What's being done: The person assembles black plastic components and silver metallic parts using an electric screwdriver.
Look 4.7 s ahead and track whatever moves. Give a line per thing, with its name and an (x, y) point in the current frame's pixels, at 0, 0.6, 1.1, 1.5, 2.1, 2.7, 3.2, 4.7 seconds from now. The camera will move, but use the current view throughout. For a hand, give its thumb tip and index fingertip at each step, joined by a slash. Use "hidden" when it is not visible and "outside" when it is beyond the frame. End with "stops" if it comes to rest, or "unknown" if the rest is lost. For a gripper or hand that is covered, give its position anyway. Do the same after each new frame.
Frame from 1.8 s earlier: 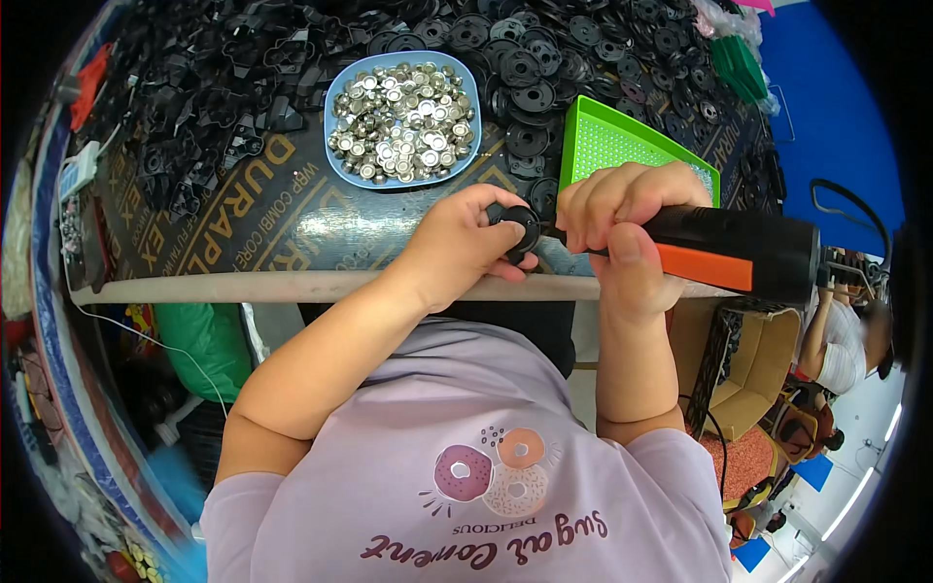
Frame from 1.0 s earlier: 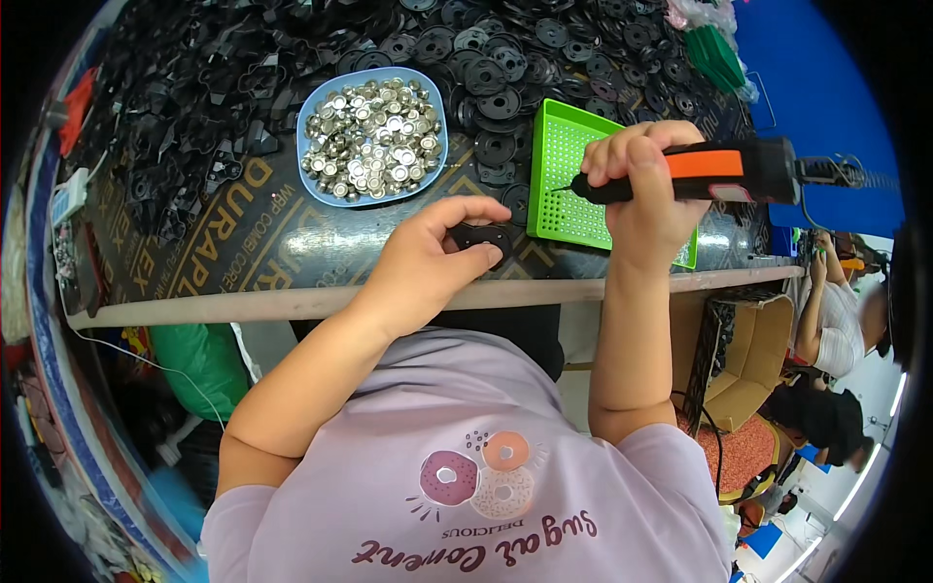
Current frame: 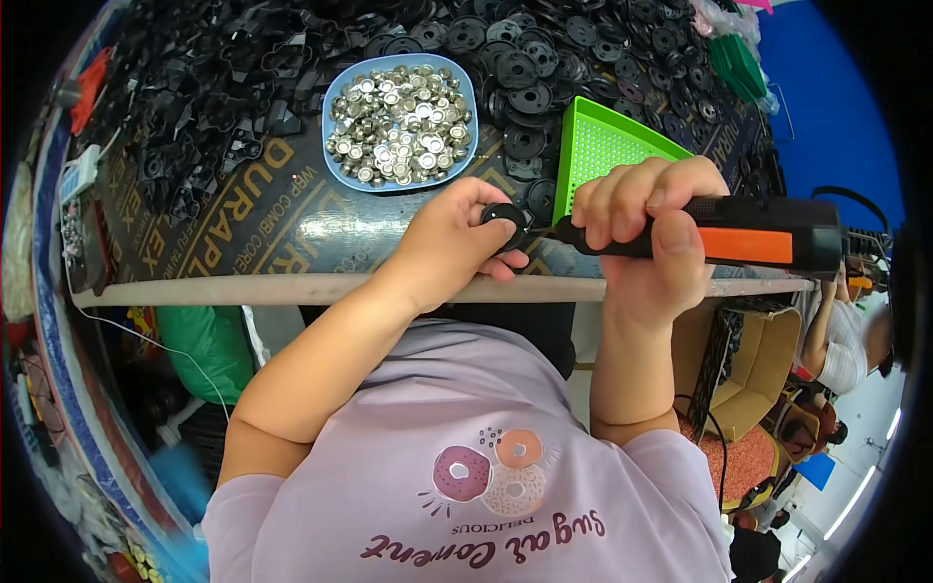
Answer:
black and orange electric screwdriver: (706, 235) (681, 264) (712, 267) (677, 148) stops
round black plastic assembly: (504, 227) (503, 228) (503, 225) (465, 233) hidden hidden hidden hidden
black plastic bracket: hidden hidden hidden hidden hidden (261, 174) (345, 196) (388, 222)
small silver metal cap: hidden hidden hidden hidden hidden hidden (359, 193) (401, 218)
left hand: (511, 225)/(507, 210) (510, 223)/(506, 209) (509, 221)/(507, 206) (462, 248)/(478, 218) (254, 203)/(245, 191) (274, 173)/(260, 147) (355, 223)/(346, 150) (385, 221)/(391, 177)
right hand: (654, 218)/(665, 200) (558, 241)/(606, 223) (656, 297)/(649, 205) (594, 167)/(637, 105) (457, 208)/(455, 169) (400, 133)/(407, 127) (370, 184)/(367, 187) (512, 205)/(503, 184)

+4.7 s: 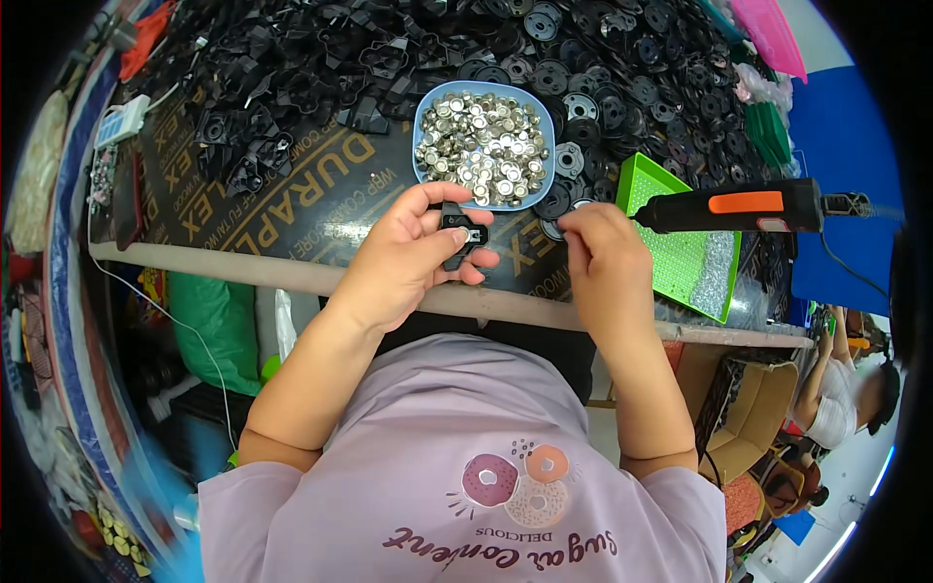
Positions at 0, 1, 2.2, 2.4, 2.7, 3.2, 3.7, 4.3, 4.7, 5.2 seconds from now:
black and orange electric screwdriver: (732, 208) (732, 208) (732, 208) (732, 208) (732, 208) (766, 238) (741, 219) (754, 275) (737, 276) (731, 300)
black plastic bracket: (461, 236) (478, 237) (495, 257) (497, 256) (503, 255) (570, 276) stops
black plastic disc: (558, 226) (553, 245) (511, 254) (512, 255) (512, 266) (574, 290) stops
left hand: (461, 235)/(469, 195) (476, 241)/(485, 191) (495, 267)/(520, 213) (503, 272)/(522, 211) (519, 266)/(527, 232) (584, 294)/(585, 273) stops
right hand: (571, 240)/(567, 220) (582, 259)/(541, 205) (519, 289)/(518, 240) (522, 288)/(518, 248) (617, 274)/(650, 256) (719, 204)/(729, 198) (677, 184)/(693, 197) (694, 257)/(720, 244) (646, 252)/(686, 243) (647, 270)/(676, 270)

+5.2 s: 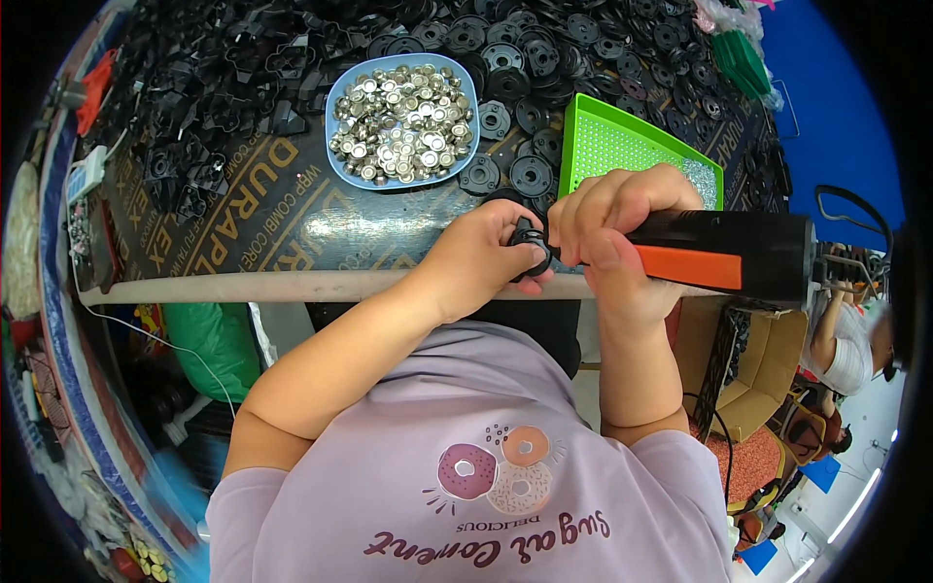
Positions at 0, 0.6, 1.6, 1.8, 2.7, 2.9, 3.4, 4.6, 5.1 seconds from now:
black and orange electric screwdriver: (691, 252) (704, 144) (707, 153) (739, 204) (695, 252) (721, 268) (700, 129) (738, 194) (699, 208)
black plastic bracket: (525, 239) (519, 239) (511, 228) (512, 229) (511, 234) (509, 232) (501, 253) (515, 229) (514, 229)
black plastic disc: (532, 252) (527, 252) (523, 238) (524, 239) (522, 241) (521, 242) (522, 262) (521, 234) (523, 232)
left hand: (542, 251)/(542, 235) (534, 252)/(532, 230) (529, 239)/(530, 219) (532, 238)/(532, 220) (532, 236)/(530, 219) (530, 242)/(529, 223) (523, 270)/(524, 236) (525, 231)/(535, 218) (526, 229)/(536, 217)
right hand: (579, 226)/(621, 220) (627, 107)/(652, 116) (643, 109)/(665, 119) (706, 164)/(716, 167) (584, 234)/(636, 220) (666, 292)/(667, 238) (631, 99)/(650, 104) (716, 155)/(706, 164) (665, 175)/(660, 183)

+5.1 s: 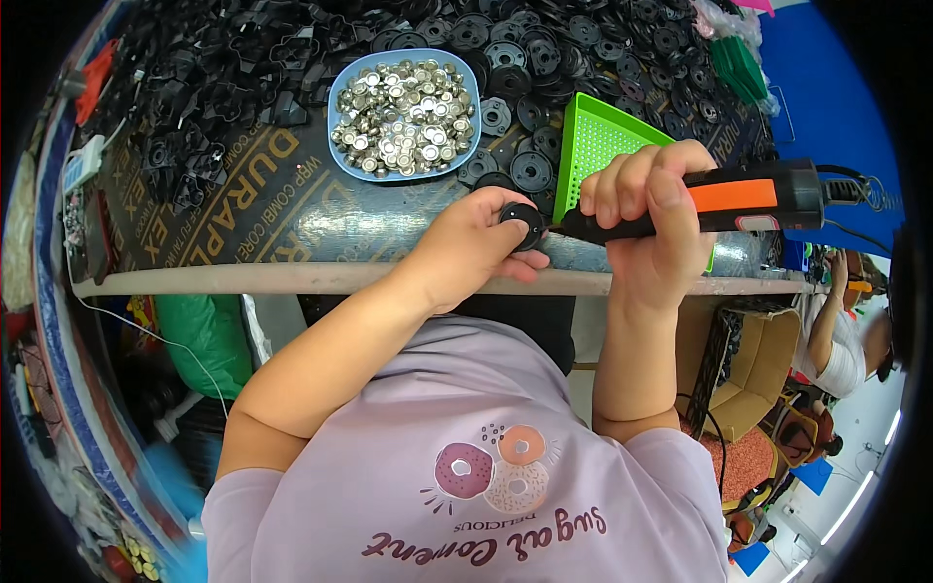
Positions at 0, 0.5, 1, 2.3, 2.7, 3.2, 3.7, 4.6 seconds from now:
black and orange electric screwdriver: (697, 203) (695, 237) (690, 247) (678, 134) stops
black plastic bracket: (513, 224) (513, 224) (514, 223) (297, 301) hidden hidden hidden hidden
black plastic bracket: hidden hidden hidden hidden hidden (278, 131) (314, 188) (366, 169)
black plastic disc: hidden hidden hidden (492, 194) (505, 209) (465, 206) (459, 214) (458, 223)
left hand: (525, 224)/(535, 212) (527, 225)/(535, 213) (527, 224)/(536, 213) (314, 329)/(321, 312) (299, 134)/(280, 102) (272, 134)/(264, 110) (302, 190)/(299, 161) (372, 166)/(381, 144)
right hand: (664, 170)/(659, 178) (642, 213)/(652, 205) (594, 219)/(642, 210) (553, 229)/(569, 196) (511, 223)/(504, 191) (490, 219)/(455, 171) (460, 210)/(454, 178) (419, 131)/(408, 134)

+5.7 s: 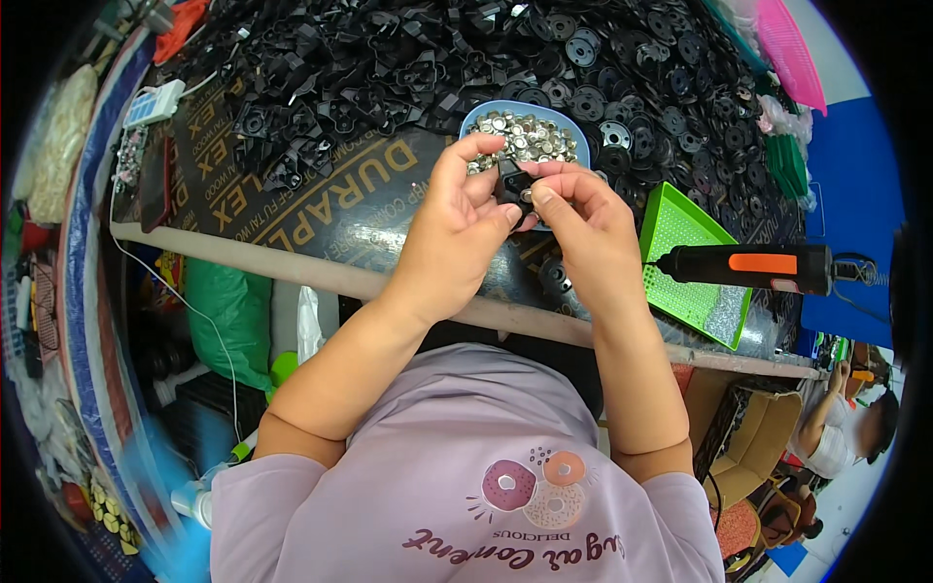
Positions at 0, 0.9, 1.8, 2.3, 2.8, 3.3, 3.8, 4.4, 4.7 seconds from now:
black plastic bracket: (515, 188) (504, 225) (532, 244) (536, 253) (542, 253) (538, 260) (544, 261) (586, 283) (583, 282)
small silver metal cap: (528, 194) (505, 223) (536, 244) hidden hidden hidden hidden hidden hidden
black plastic disc: (557, 277) (557, 274) (570, 241) (551, 247) (569, 251) (554, 260) (552, 277) (587, 297) (587, 296)
left hand: (518, 208)/(508, 149) (498, 218)/(505, 184) (523, 256)/(538, 202) (536, 254)/(545, 209) (538, 265)/(552, 211) (537, 271)/(552, 218) (553, 281)/(563, 245) (596, 299)/(598, 276) (595, 299)/(597, 276)
right hand: (538, 190)/(531, 192) (574, 299)/(568, 272) (580, 255)/(587, 223) (565, 277)/(587, 215) (564, 287)/(575, 225) (558, 292)/(561, 236) (749, 313)/(825, 317) (709, 224)/(730, 233) (707, 217)/(725, 225)

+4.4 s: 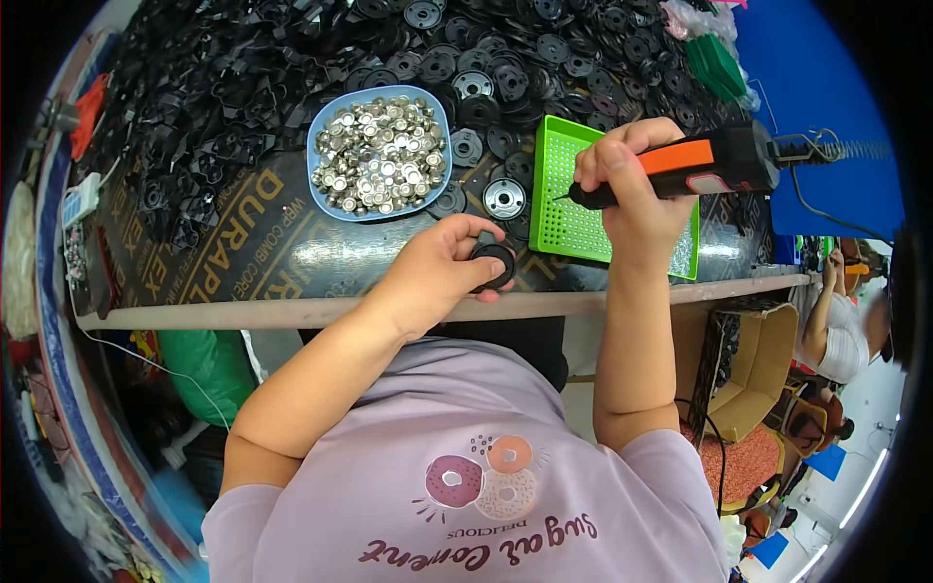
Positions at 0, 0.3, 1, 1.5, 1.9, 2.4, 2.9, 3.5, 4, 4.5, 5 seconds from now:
black and orange electric screwdriver: (676, 168) (667, 160) (691, 212) (641, 246) (629, 265) (682, 175) (670, 169) (658, 221) (642, 219) (638, 254) (702, 226)
left hand: (501, 265)/(502, 239) (500, 265)/(501, 240) (503, 264)/(504, 239) (505, 261)/(505, 240) (505, 263)/(507, 242) (497, 263)/(493, 237) (491, 256)/(496, 226) (493, 249)/(496, 231) (492, 250)/(496, 232) (489, 250)/(493, 232) (496, 262)/(501, 236)
right hand: (595, 144)/(627, 147) (592, 137)/(621, 140) (681, 181)/(666, 180) (564, 233)/(585, 216) (507, 258)/(558, 234) (613, 144)/(644, 149) (597, 137)/(626, 149) (614, 196)/(614, 200) (553, 196)/(591, 191) (525, 234)/(571, 222) (656, 199)/(653, 190)

